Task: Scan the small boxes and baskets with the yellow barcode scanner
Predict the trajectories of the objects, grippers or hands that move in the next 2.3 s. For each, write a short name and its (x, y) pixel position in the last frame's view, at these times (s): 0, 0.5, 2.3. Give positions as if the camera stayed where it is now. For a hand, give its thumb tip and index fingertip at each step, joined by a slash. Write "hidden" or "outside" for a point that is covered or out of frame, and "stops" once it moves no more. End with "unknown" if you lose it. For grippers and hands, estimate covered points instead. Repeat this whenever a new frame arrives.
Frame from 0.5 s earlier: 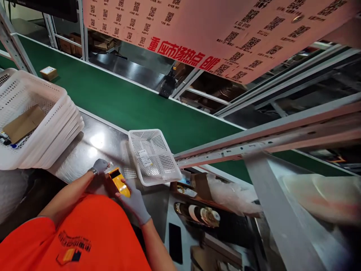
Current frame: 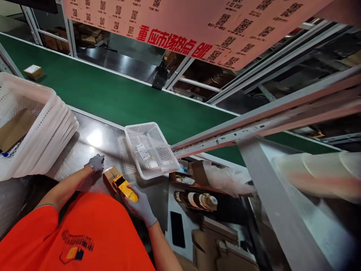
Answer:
yellow barcode scanner: (126, 187) (132, 194) (114, 177)
small brown cardboard box: (111, 176) (117, 181) (107, 178)
left hand: (104, 166)/(105, 158) (111, 183)/(118, 177) (104, 179)/(109, 168)

